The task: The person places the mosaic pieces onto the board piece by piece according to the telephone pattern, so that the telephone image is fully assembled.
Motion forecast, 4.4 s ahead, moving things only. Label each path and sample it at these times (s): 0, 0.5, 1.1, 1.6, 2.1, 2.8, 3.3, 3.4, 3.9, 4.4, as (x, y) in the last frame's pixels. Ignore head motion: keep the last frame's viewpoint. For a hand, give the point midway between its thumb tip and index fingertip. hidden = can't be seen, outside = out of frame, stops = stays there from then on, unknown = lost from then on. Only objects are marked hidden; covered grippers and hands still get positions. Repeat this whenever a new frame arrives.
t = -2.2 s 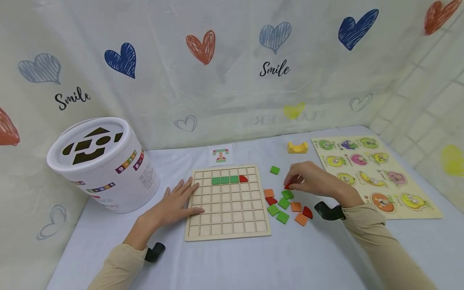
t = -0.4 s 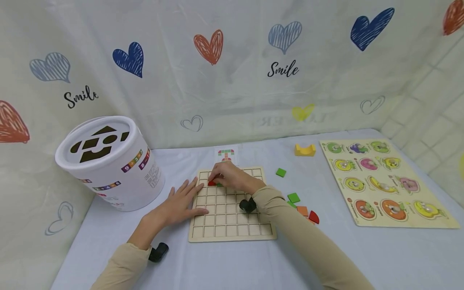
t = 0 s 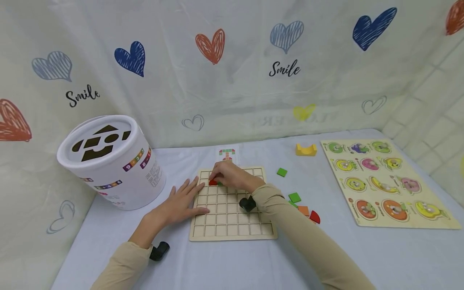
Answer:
green square mosaic piece: (295, 197) (295, 197) (295, 197) (295, 197) (295, 197) (296, 196) (296, 197) (296, 197) (285, 189) (257, 187)
right hand: (217, 182) (217, 182) (218, 183) (247, 196) (296, 205) (298, 200) (301, 201) (301, 201) (289, 193) (261, 188)

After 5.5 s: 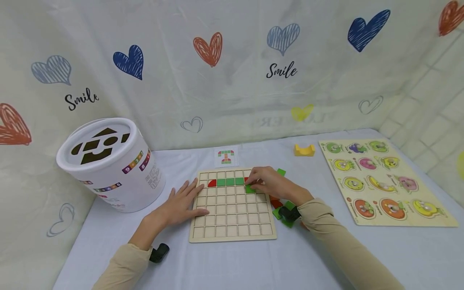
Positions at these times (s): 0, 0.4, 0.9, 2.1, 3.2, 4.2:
green square mosaic piece: (281, 172) (281, 172) (281, 172) (280, 173) (279, 174) (252, 189)
right hand: (254, 189) (254, 189) (254, 189) (282, 171) (284, 176) (256, 195)

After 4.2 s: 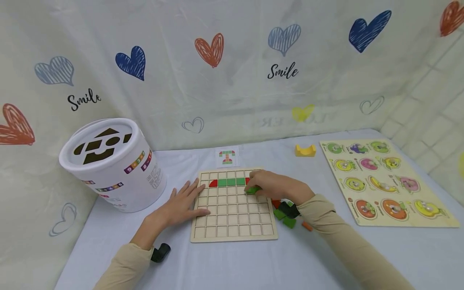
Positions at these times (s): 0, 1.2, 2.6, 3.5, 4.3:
green square mosaic piece: (253, 189) (220, 188) (213, 192) stops
right hand: (257, 196) (223, 189) (216, 191) (218, 192) (277, 198)

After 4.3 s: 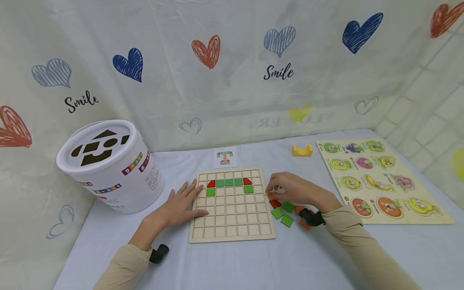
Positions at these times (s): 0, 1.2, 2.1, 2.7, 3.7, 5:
orange square mosaic piece: (273, 196) (276, 194) (278, 194) (244, 187) (229, 191) (229, 191)
right hand: (274, 198) (280, 197) (282, 196) (247, 189) (233, 190) (233, 191)

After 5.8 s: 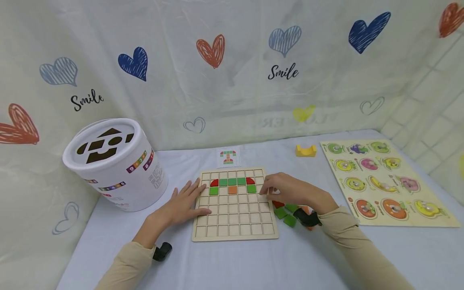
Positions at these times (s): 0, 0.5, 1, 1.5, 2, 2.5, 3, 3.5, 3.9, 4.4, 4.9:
orange square mosaic piece: (306, 209) (303, 210) (304, 211) (305, 210) (263, 200) (234, 197) stops
right hand: (269, 199) (305, 215) (306, 215) (306, 214) (266, 205) (237, 198) (235, 196) (236, 198) stops

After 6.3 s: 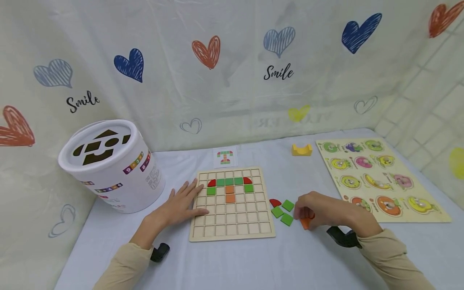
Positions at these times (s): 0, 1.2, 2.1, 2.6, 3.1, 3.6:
orange square mosaic piece: (306, 222) (266, 206) (231, 206) stops
right hand: (308, 228) (269, 209) (235, 205) stops

